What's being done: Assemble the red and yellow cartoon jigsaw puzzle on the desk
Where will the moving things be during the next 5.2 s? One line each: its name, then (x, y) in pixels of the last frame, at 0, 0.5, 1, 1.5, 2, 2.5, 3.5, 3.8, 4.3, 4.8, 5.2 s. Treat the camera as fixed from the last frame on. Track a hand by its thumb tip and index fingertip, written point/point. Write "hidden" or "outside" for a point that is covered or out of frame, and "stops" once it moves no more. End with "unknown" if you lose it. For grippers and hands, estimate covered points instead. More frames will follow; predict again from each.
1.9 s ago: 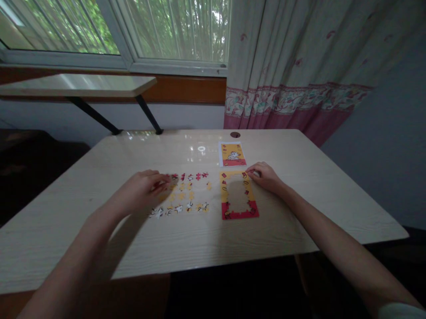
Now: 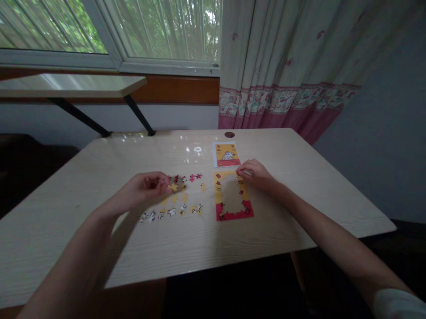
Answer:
yellow jigsaw piece: (173, 187) (222, 172) (223, 177) (226, 177) (227, 178) (227, 178) (230, 183) (227, 176) stops
left hand: (172, 191)/(166, 191) (220, 173)/(221, 171) (219, 183)/(221, 179) (223, 184)/(226, 178) (223, 185)/(226, 178) (223, 185)/(225, 179) (220, 183)/(223, 180) (223, 180)/(225, 180) (224, 175)/(224, 176) (222, 176)/(224, 177) (219, 180)/(224, 179)
right hand: (238, 173)/(236, 173) (224, 177)/(221, 170) (229, 178)/(228, 174) (230, 179)/(229, 175) (230, 179)/(231, 177) (232, 181)/(233, 180) (230, 186)/(232, 182) (224, 178)/(229, 177) (226, 176)/(231, 175) (229, 178)/(230, 172) (229, 180)/(229, 175)

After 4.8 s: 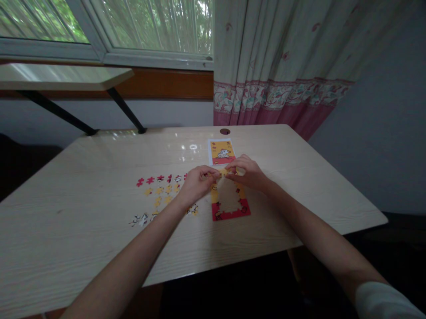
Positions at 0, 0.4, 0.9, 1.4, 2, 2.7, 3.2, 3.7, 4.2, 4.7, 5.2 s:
yellow jigsaw piece: (224, 173) (222, 175) (222, 176) (221, 175) (142, 204) hidden hidden hidden hidden hidden hidden
left hand: (217, 175)/(220, 176) (215, 179)/(220, 178) (214, 181)/(220, 178) (216, 177)/(219, 178) (140, 202)/(132, 210) (159, 201)/(158, 201) (167, 202)/(165, 202) (167, 202)/(162, 203) (167, 202)/(163, 203) (166, 202)/(169, 199) (166, 202)/(167, 198)
right hand: (226, 176)/(226, 170) (226, 178)/(225, 173) (225, 178)/(225, 173) (224, 179)/(223, 174) (238, 162)/(236, 162) stops

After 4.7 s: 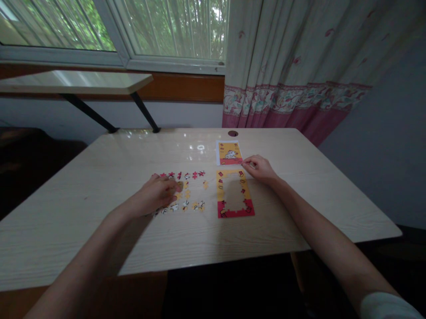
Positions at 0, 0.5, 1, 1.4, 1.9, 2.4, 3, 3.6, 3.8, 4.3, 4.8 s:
yellow jigsaw piece: (179, 195) (179, 195) (179, 195) (179, 195) (179, 195) (176, 194) (178, 192) (229, 171) (228, 173) stops
left hand: (175, 197)/(178, 194) (175, 197)/(176, 194) (170, 187)/(171, 187) (148, 180)/(150, 181) (149, 182)/(149, 180) (148, 182)/(147, 180) (145, 182)/(145, 179) (217, 179)/(219, 179) (221, 180)/(222, 179) (220, 180)/(223, 178) (223, 180)/(226, 177)
right hand: (244, 165)/(242, 165) (244, 165)/(242, 165) (245, 165)/(242, 165) (215, 181)/(214, 181) (178, 199)/(177, 192) (178, 197)/(175, 191) (186, 193)/(179, 193) (230, 173)/(230, 170) (230, 174)/(230, 173) (234, 171)/(234, 173) (233, 177)/(231, 174)

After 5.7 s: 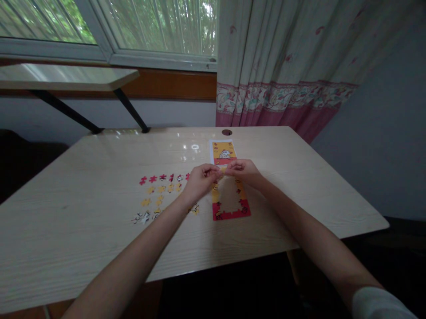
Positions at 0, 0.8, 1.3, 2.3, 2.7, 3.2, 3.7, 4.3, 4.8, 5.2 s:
yellow jigsaw piece: (223, 171) (224, 174) (224, 176) (220, 175) (172, 188) (171, 198) hidden hidden hidden hidden
left hand: (223, 172)/(221, 173) (216, 180)/(218, 180) (214, 182)/(221, 178) (216, 174)/(217, 178) (171, 182)/(172, 187) (170, 191)/(168, 195) (176, 196)/(183, 193) (180, 195)/(184, 195) (179, 196)/(185, 196) (183, 195)/(183, 197)
right hand: (223, 173)/(226, 173) (229, 172)/(231, 176) (229, 175)/(231, 175) (221, 179)/(222, 174) (232, 166)/(231, 164) (238, 162)/(237, 162) (241, 162)/(238, 162) (240, 162)/(238, 163) (239, 163)/(237, 163) (237, 164)/(234, 165)

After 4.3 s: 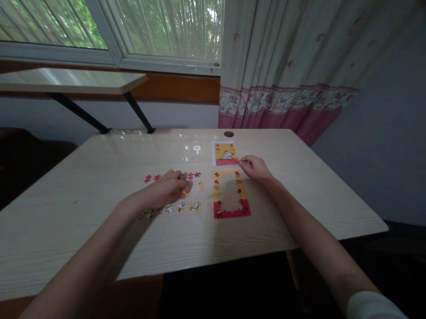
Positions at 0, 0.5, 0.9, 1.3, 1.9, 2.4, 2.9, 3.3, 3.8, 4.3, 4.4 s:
yellow jigsaw piece: (184, 194) (186, 194) (186, 192) (221, 174) (222, 175) stops
left hand: (182, 194)/(187, 194) (181, 194)/(187, 195) (185, 193)/(185, 196) (219, 176)/(216, 171) (217, 178)/(220, 177) (214, 181)/(223, 177) (217, 182)/(224, 178) (218, 181)/(223, 179) (218, 182)/(228, 176) stops
right hand: (241, 163)/(239, 164) (240, 164)/(238, 164) (238, 165)/(235, 166) (223, 181)/(221, 174) (227, 178)/(227, 173) (228, 179)/(229, 173) (229, 177)/(230, 175) (230, 177)/(232, 178) (242, 172)/(237, 169) (239, 176)/(235, 174) (239, 177)/(235, 174)

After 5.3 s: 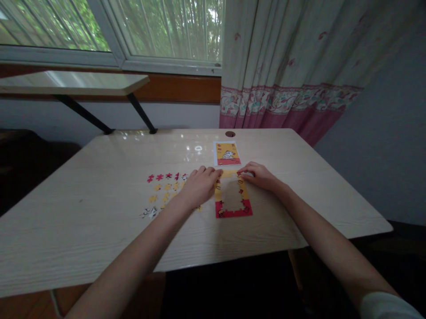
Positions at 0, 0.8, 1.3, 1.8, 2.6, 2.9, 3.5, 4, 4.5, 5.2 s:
yellow jigsaw piece: hidden (175, 197) (175, 197) (175, 197) (175, 197) (175, 197) (175, 197) (180, 194) (202, 181) (230, 175)
left hand: (212, 181)/(221, 174) (148, 198)/(151, 199) unknown
right hand: (242, 175)/(238, 173) (244, 173)/(240, 173) (244, 173)/(240, 173) (244, 173)/(240, 173) (245, 172)/(241, 173) (244, 173)/(241, 173) (245, 172)/(241, 173) (245, 172)/(241, 173) (240, 173)/(237, 172) (232, 180)/(231, 176)

